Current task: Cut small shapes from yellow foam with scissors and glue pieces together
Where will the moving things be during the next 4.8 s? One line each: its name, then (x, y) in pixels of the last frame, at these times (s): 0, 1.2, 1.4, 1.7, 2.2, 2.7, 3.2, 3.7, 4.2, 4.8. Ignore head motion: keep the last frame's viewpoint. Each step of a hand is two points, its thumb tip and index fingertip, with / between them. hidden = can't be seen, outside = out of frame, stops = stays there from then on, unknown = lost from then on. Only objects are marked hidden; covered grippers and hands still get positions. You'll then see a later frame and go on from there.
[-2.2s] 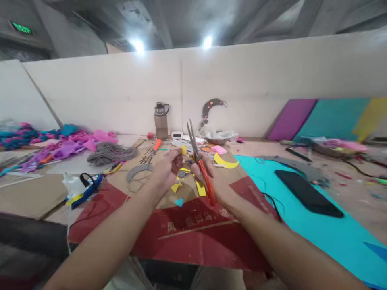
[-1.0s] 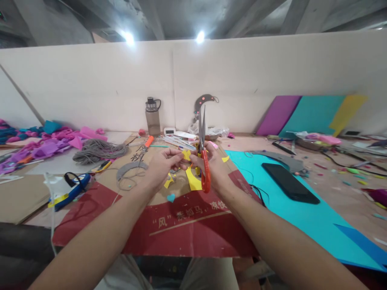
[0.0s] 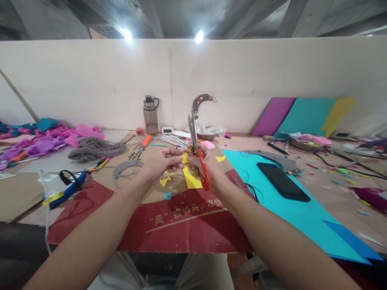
red-handled scissors: (198, 154) (203, 152) (204, 149) (218, 139) (197, 157) (203, 149) stops
large yellow foam piece: (192, 180) (192, 180) (192, 180) (192, 180) (192, 180) (192, 180) (192, 180) (216, 189) (217, 190) (200, 152)
small yellow foam heart: (184, 159) (151, 184) stops
left hand: (184, 158)/(182, 156) (149, 182)/(150, 182) (150, 177)/(150, 173) (161, 159)/(157, 161) (164, 148)/(159, 149) (174, 160)/(176, 162) (196, 183)/(190, 182) (199, 168)/(191, 169) (190, 170)/(184, 163) (181, 147)/(178, 147)
right hand: (186, 157)/(191, 148) (190, 154)/(196, 146) (191, 153)/(199, 146) (203, 140)/(209, 139) (192, 162)/(192, 153) (197, 154)/(199, 144) (200, 152)/(200, 140) (205, 148)/(203, 138) (202, 150)/(202, 140) (193, 155)/(195, 144)

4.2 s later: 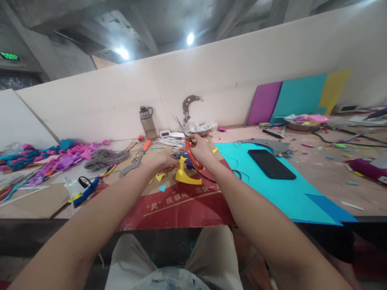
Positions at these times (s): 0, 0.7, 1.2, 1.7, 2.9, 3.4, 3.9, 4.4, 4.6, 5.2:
red-handled scissors: (188, 144) (185, 146) (193, 146) hidden (181, 150) (183, 150) (183, 149) (178, 155) (178, 154) (181, 150)
large yellow foam piece: (184, 174) (175, 150) (183, 141) (177, 148) (175, 146) (169, 146) (175, 148) (173, 153) (173, 152) (173, 147)
left hand: (179, 165)/(173, 160) (166, 146)/(165, 147) (174, 156)/(173, 156) (170, 153)/(170, 151) (170, 154)/(169, 154) (168, 152)/(165, 154) (172, 155)/(171, 156) (172, 155)/(171, 156) (174, 158)/(173, 157) (170, 154)/(170, 156)
right hand: (186, 147)/(186, 138) (177, 152)/(181, 143) (182, 145)/(185, 143) unknown

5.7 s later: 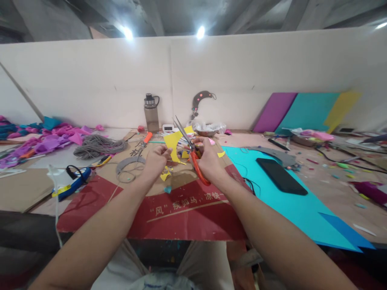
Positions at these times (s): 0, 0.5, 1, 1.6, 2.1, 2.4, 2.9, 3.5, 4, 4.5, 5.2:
red-handled scissors: (193, 150) (189, 154) (199, 146) (195, 150) (200, 146) (197, 149) (200, 148) stops
large yellow foam piece: (174, 142) (183, 152) (181, 142) (184, 145) (183, 143) (186, 144) (186, 146) (186, 145) stops
left hand: (177, 148)/(173, 153) (188, 154)/(186, 158) (183, 152)/(180, 153) (188, 155)/(183, 158) (187, 153)/(182, 159) (190, 157)/(186, 161) (186, 154)/(186, 157) (184, 151)/(182, 157) (183, 150)/(185, 156) (188, 154)/(188, 156) (181, 147)/(186, 156)
right hand: (192, 158)/(192, 143) (191, 160)/(190, 142) (190, 151)/(198, 138) (188, 154)/(195, 142) (189, 150)/(198, 140) (188, 153)/(195, 142) (188, 150)/(198, 143) (190, 147)/(200, 140) stops

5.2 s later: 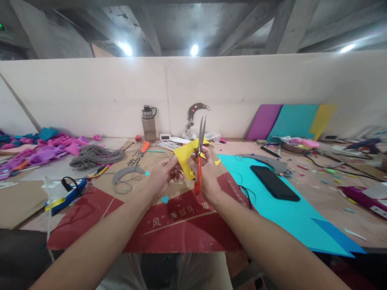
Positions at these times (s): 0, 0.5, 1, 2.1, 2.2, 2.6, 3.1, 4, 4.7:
red-handled scissors: (199, 157) (203, 155) (198, 157) (183, 168) (182, 168) (182, 168) (183, 167) (191, 162) (200, 158)
large yellow foam piece: (186, 154) (183, 152) (184, 153) (164, 142) (164, 142) (164, 143) (164, 142) (163, 140) (182, 153)
left hand: (178, 157)/(183, 165) (181, 160)/(180, 166) (182, 161)/(180, 165) (164, 151)/(162, 151) (165, 151)/(164, 151) (166, 153)/(164, 153) (165, 152)/(164, 152) (165, 151)/(164, 152) (183, 163)/(183, 164)
right hand: (188, 158)/(197, 150) (189, 154)/(196, 152) (186, 159)/(195, 150) (173, 172)/(171, 166) (172, 172)/(170, 166) (172, 171)/(174, 170) (173, 169)/(173, 165) (178, 165)/(183, 156) (184, 160)/(192, 151)

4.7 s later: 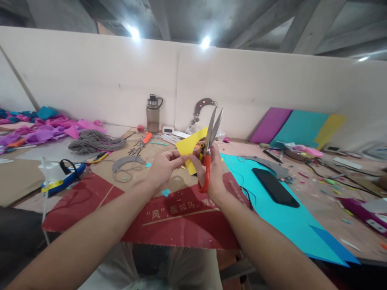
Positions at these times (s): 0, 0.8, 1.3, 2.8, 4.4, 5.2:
red-handled scissors: (207, 153) (209, 151) (211, 153) (205, 152) (185, 164) (184, 163)
large yellow foam piece: (188, 147) (191, 149) (189, 145) (188, 146) (172, 135) (172, 134)
left hand: (188, 157)/(187, 159) (191, 163)/(191, 157) (186, 154)/(185, 158) (187, 155)/(184, 158) (172, 146)/(170, 146) (173, 145)/(171, 145)
right hand: (190, 154)/(199, 145) (193, 152)/(202, 146) (196, 149)/(200, 146) (190, 152)/(199, 145) (175, 164)/(175, 163) (172, 168)/(172, 161)

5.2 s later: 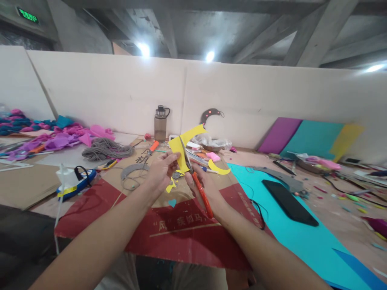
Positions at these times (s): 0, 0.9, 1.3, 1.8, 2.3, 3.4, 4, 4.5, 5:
red-handled scissors: (193, 172) (194, 173) (194, 174) (193, 176) (192, 178) (191, 181) (201, 166) (208, 164) (227, 162)
large yellow foam piece: (181, 143) (179, 144) (179, 145) (178, 145) (176, 150) (174, 157) (174, 183) (180, 184) (197, 163)
left hand: (182, 154)/(179, 154) (180, 154)/(174, 155) (176, 154)/(172, 156) (175, 154)/(172, 156) (172, 157)/(168, 158) (168, 163)/(164, 162) (177, 168)/(170, 168) (188, 174)/(184, 175) (202, 165)/(201, 166)
right hand: (180, 177)/(181, 170) (185, 174)/(183, 173) (184, 177)/(183, 176) (184, 180)/(183, 176) (182, 183)/(181, 180) (180, 188)/(182, 187) (189, 171)/(191, 162) (189, 171)/(199, 161) (209, 158)/(215, 161)

